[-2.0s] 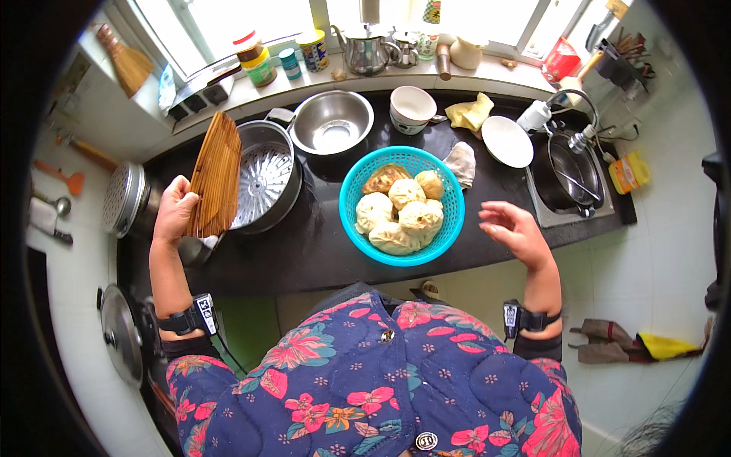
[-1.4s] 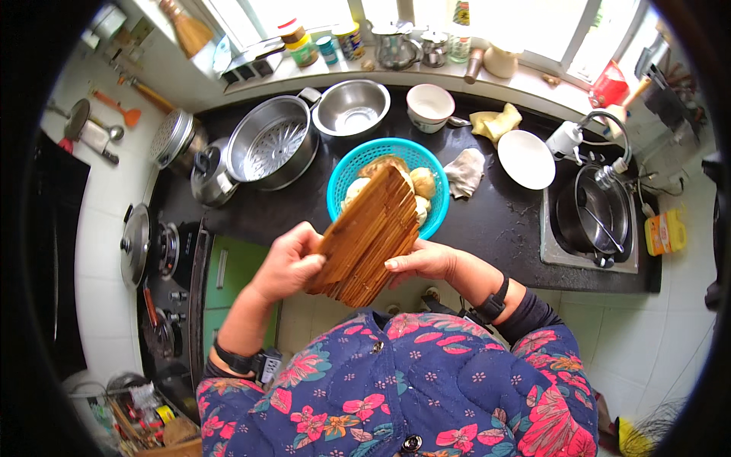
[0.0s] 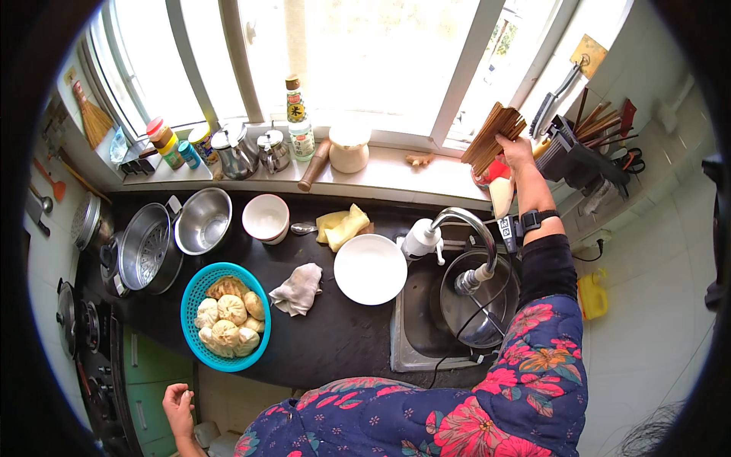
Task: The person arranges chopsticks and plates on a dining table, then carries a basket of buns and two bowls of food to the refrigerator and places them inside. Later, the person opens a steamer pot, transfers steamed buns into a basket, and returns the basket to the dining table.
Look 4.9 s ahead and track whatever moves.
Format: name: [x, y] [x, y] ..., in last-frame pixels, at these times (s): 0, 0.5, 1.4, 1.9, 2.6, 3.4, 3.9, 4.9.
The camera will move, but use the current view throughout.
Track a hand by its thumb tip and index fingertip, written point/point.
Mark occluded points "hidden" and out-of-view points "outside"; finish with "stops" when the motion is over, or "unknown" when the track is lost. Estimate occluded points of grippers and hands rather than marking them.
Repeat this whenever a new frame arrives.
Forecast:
slatted bamboo steamer rack: [493, 137] [489, 101] [479, 100] [478, 103] [479, 102] [468, 118] [455, 120] [455, 120]
sliding window panel: [360, 66] [360, 66] [360, 66] [360, 66] [360, 66] [360, 66] [389, 39] [399, 29]
left hand: [187, 392]/[185, 388] [187, 397]/[186, 392] [187, 398]/[186, 394] [188, 400]/[187, 395] [191, 404]/[189, 399] [195, 399]/[193, 395] [196, 398]/[195, 395] [199, 410]/[196, 406]
right hand: [494, 132]/[495, 131] [494, 92]/[495, 97] [478, 96]/[478, 100] [466, 108]/[469, 106] [468, 107]/[486, 102] [469, 105]/[479, 100] [478, 64]/[493, 63] [478, 92]/[477, 80]

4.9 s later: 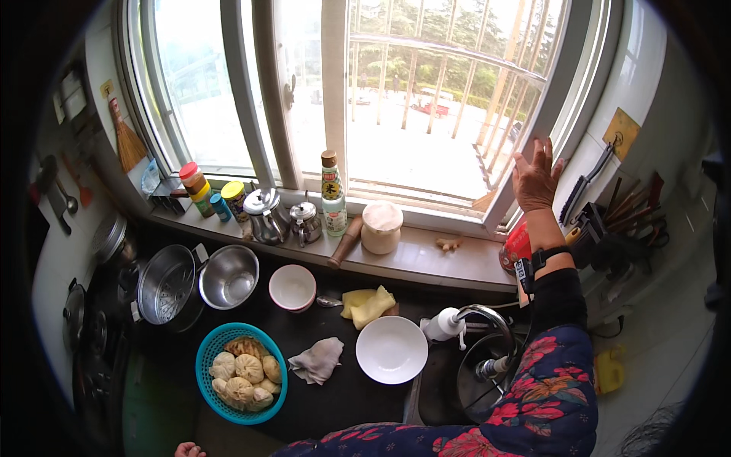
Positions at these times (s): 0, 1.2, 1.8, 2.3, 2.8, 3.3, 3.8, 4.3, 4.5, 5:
turquoise basket of steamed buns: [242, 374] [242, 374] [244, 371] [209, 392] outside outside outside outside outside hidden
sliding window panel: [445, 103] [430, 150] stops
left hand: [196, 448]/[194, 443] [214, 412]/[213, 404] [228, 395]/[234, 392] [203, 422]/[204, 415] outside outside outside outside outside outside
right hand: [518, 170]/[518, 157] [546, 167]/[542, 137] outside outside/[456, 444] [348, 423]/[338, 405] [270, 444]/[259, 437] outside outside outside outside

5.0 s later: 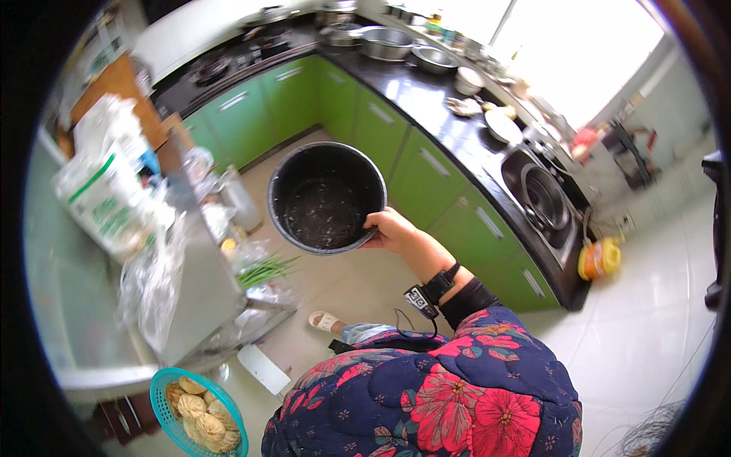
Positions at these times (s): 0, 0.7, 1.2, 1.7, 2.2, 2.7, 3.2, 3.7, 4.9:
turquoise basket of steamed buns: [199, 416] [229, 282] [243, 308] [237, 382] outside outside stops
black inner cooker pot: [327, 198] [510, 151] [493, 134] [483, 125] [483, 125] hidden hidden hidden hidden
left hand: [223, 433]/[220, 426] [231, 346]/[233, 347] [264, 363]/[249, 352] [282, 419]/[274, 415] outside outside outside outside outside
right hand: [369, 222]/[361, 216] [506, 185]/[502, 185] [489, 159]/[486, 158] [485, 140]/[476, 142] [299, 205]/[292, 207] [194, 380]/[195, 378] [175, 424]/[174, 424] [164, 403]/[160, 404] [173, 304]/[169, 306]

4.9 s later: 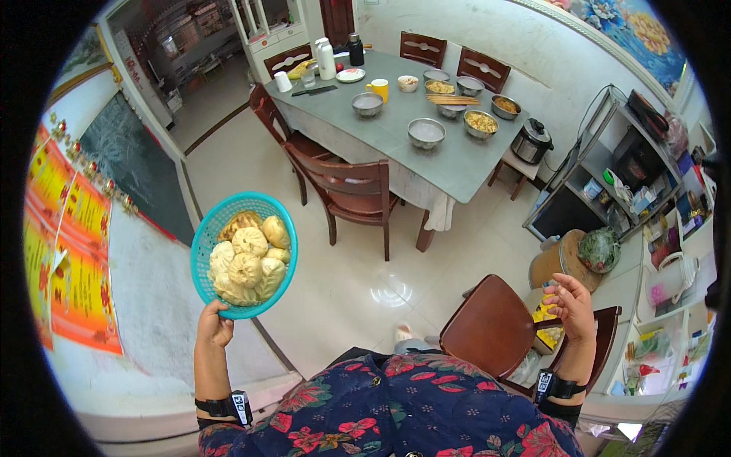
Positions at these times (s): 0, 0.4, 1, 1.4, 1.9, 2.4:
turquoise basket of steamed buns: [243, 255] [252, 248] [214, 228] [202, 213] [188, 191] [216, 147]
left hand: [225, 303]/[226, 296] [243, 300]/[244, 292] [205, 265]/[207, 258] [190, 242]/[195, 236] [170, 217]/[174, 217] [197, 163]/[205, 165]
right hand: [560, 285]/[555, 275] [530, 237]/[524, 230] [402, 143]/[404, 138] [369, 101]/[391, 106] [401, 99]/[428, 109] [397, 124]/[430, 138]

